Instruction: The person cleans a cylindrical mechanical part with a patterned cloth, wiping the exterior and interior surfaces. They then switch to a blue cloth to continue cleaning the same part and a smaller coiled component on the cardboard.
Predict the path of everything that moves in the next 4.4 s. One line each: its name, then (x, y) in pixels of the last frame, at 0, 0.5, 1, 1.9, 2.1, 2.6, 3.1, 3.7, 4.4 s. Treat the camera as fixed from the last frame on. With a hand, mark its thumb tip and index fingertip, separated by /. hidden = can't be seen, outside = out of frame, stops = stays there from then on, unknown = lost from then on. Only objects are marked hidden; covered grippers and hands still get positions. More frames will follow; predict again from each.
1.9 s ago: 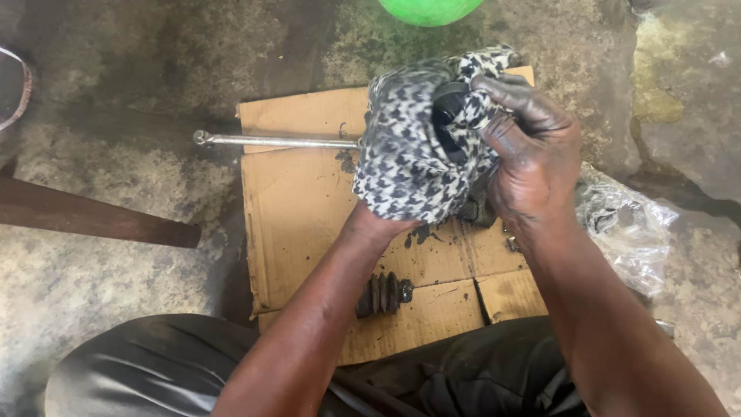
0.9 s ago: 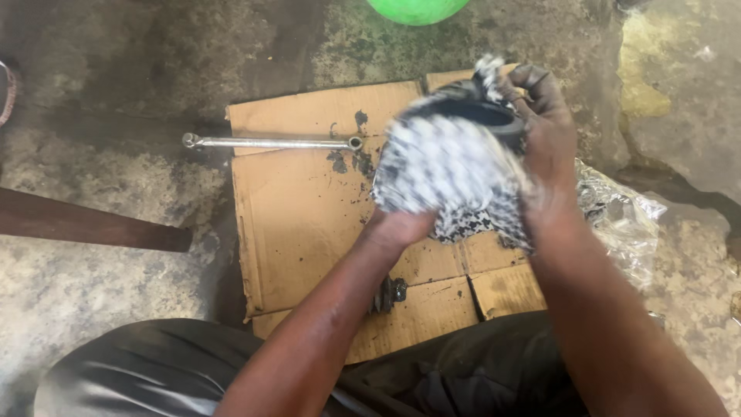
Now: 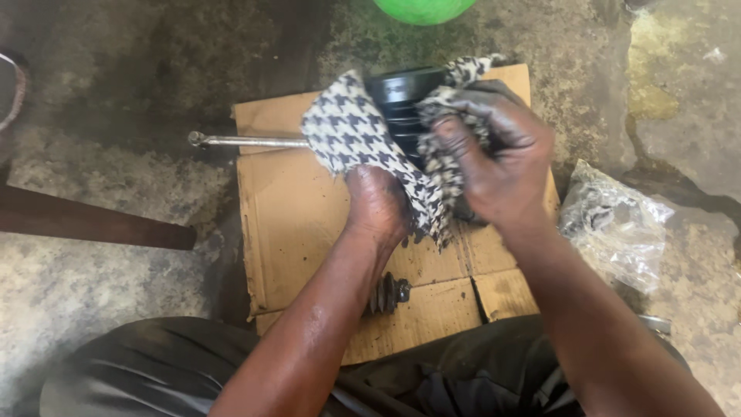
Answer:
black ribbed rubber boot: (405, 110) (429, 107) (457, 103) (445, 124) (452, 123) (472, 121) (449, 119) (448, 116) (419, 189)
black and white houndstooth cloth: (399, 148) (425, 130) (433, 146) (420, 122) (417, 142) (423, 134) (420, 140) (426, 140) (457, 169)
left hand: (371, 128)/(405, 122) (412, 127)/(411, 105) (449, 154)/(443, 126) (403, 141)/(394, 102) (416, 123)/(420, 114) (404, 157)/(401, 124) (419, 134)/(409, 105) (423, 146)/(397, 110) (420, 136)/(434, 136)
right hand: (444, 119)/(442, 107) (492, 123)/(473, 111) (499, 86)/(473, 75) (452, 128)/(470, 85) (436, 179)/(446, 130) (487, 148)/(527, 88) (457, 147)/(483, 98) (461, 136)/(475, 96) (462, 200)/(479, 147)

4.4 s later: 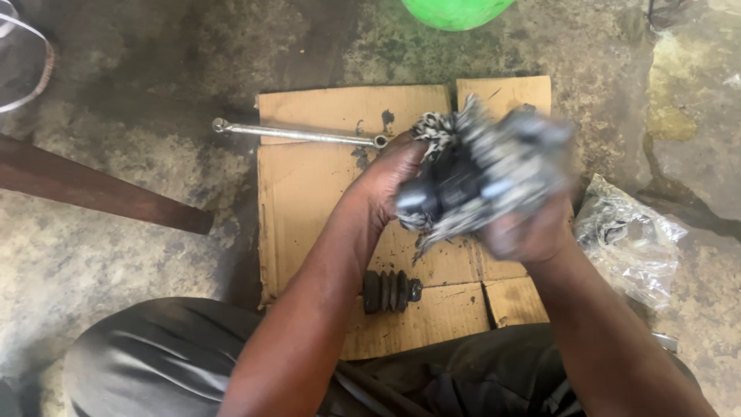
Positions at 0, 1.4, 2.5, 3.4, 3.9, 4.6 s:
black ribbed rubber boot: (446, 185) (438, 109) (420, 100) (430, 107) (507, 154) (482, 144)
black and white houndstooth cloth: (486, 168) (577, 127) (531, 157) (458, 140) (469, 257) (481, 221)
left hand: (449, 134)/(460, 136) (468, 146)/(451, 60) (430, 90)/(406, 62) (458, 105)/(442, 74) (518, 149)/(509, 104) (508, 157)/(503, 112)
right hand: (493, 197)/(515, 146) (668, 66)/(627, 67) (569, 79)/(534, 82) (455, 164)/(475, 101) (519, 83)/(485, 88) (512, 103)/(513, 88)

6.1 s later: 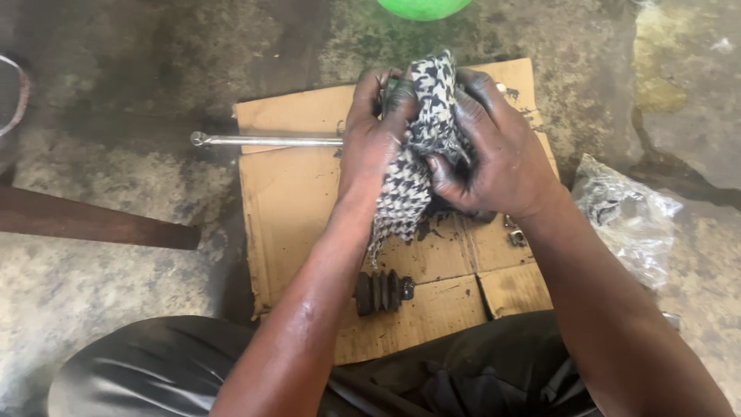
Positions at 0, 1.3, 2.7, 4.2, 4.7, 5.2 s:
black ribbed rubber boot: (396, 104) hidden (408, 147) (412, 166) (389, 139) hidden
black and white houndstooth cloth: (417, 145) (443, 166) (451, 214) (456, 197) (426, 131) (417, 145)
left hand: (411, 84)/(405, 79) (377, 71)/(387, 82) (403, 145)/(392, 132) (416, 138)/(402, 144) (386, 70)/(401, 87) (395, 63)/(395, 113)
right hand: (427, 159)/(442, 86) (465, 112)/(484, 38) (482, 143)/(493, 117) (465, 145)/(462, 151) (410, 165)/(429, 82) (408, 154)/(414, 89)

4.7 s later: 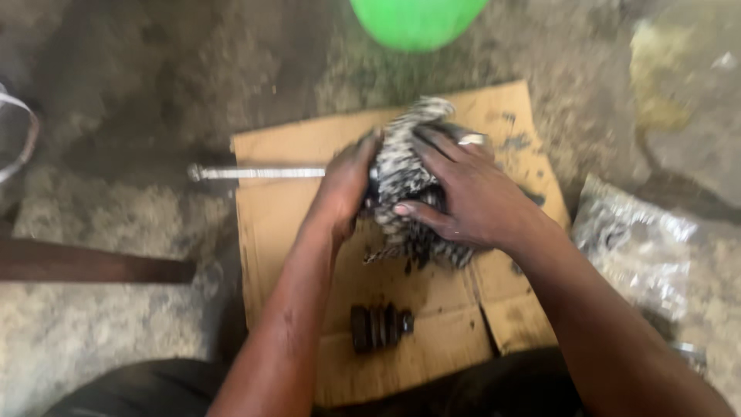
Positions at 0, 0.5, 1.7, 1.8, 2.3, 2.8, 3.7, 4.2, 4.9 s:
black ribbed rubber boot: (380, 185) hidden (427, 181) (400, 163) (422, 155) (422, 138) (419, 175) (395, 221) (404, 199)
black and white houndstooth cloth: (411, 180) (404, 192) (533, 184) (461, 236) (465, 238) (441, 233) (449, 242) (450, 257) (431, 253)
left hand: (373, 125)/(391, 137) (381, 120)/(386, 160) (416, 163)/(414, 135) (411, 154)/(409, 132) (418, 158)/(383, 102) (458, 181)/(421, 113) (427, 205)/(428, 145) (387, 179)/(431, 216) (400, 179)/(408, 189)
right hand: (398, 211)/(413, 136) (395, 200)/(399, 141) (467, 136)/(441, 125) (437, 163)/(407, 151) (465, 127)/(425, 142) (468, 146)/(443, 131) (441, 179)/(436, 162) (433, 190)/(425, 174) (443, 176)/(456, 180)

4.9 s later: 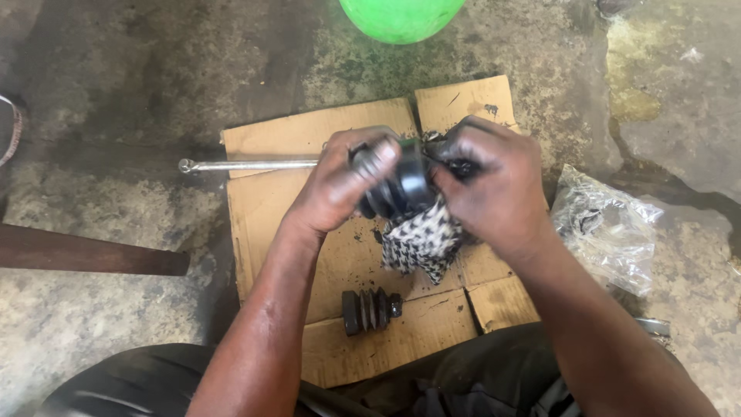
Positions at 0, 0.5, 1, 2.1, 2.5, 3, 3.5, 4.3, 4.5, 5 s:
black ribbed rubber boot: (394, 183) (387, 208) (345, 169) (344, 161) (360, 171) (406, 152) (372, 136) (388, 205) (410, 159) (396, 204)
black and white houndstooth cloth: (423, 237) (448, 225) (424, 209) (402, 195) (409, 200) (439, 213) (443, 172) (429, 236) (436, 213) (437, 229)
left hand: (389, 162)/(398, 173) (374, 158)/(418, 176) (303, 149)/(369, 139) (347, 183)/(366, 136) (378, 214)/(380, 144) (413, 182)/(420, 125) (401, 179)/(377, 102) (394, 165)/(411, 172) (418, 206)/(415, 128) (396, 155)/(423, 175)
right hand: (433, 158)/(447, 162) (488, 130)/(493, 144) (463, 175)/(467, 178) (416, 196)/(400, 177) (427, 208)/(409, 207) (468, 133)/(448, 125) (479, 128)/(442, 106) (418, 182)/(434, 187) (421, 165)/(430, 154) (421, 185)/(445, 194)

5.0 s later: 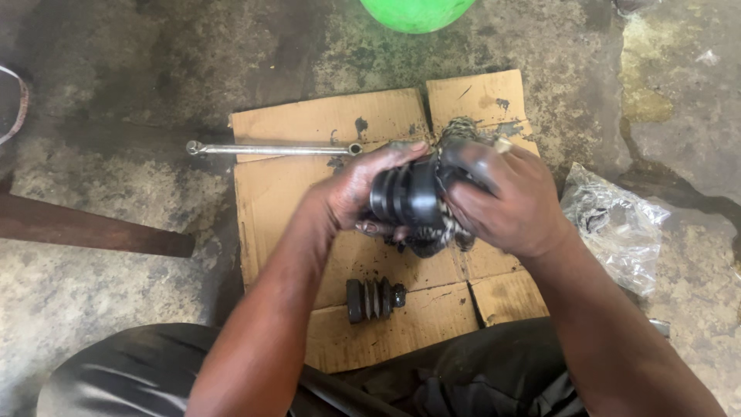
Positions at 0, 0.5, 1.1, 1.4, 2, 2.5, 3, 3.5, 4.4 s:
black ribbed rubber boot: (408, 195) (401, 160) (444, 165) (396, 127) (435, 173) (393, 123) (409, 135) (397, 138) (389, 102)
black and white houndstooth cloth: (449, 220) (485, 125) (470, 228) (457, 151) (455, 213) (474, 147) (429, 193) (431, 129) (471, 153)
left hand: (412, 145)/(435, 167) (388, 114)/(411, 157) (459, 189)/(446, 136) (406, 128)/(386, 105) (456, 179)/(447, 145) (393, 113)/(375, 100) (434, 137)/(423, 128) (415, 128)/(411, 122) (359, 85)/(373, 104)
right hand: (435, 176)/(459, 185) (532, 84)/(495, 103) (471, 147)/(449, 143) (516, 122)/(485, 122) (464, 135)/(451, 139) (492, 116)/(491, 86) (459, 142)/(444, 124) (434, 129)/(424, 121) (451, 122)/(459, 97)

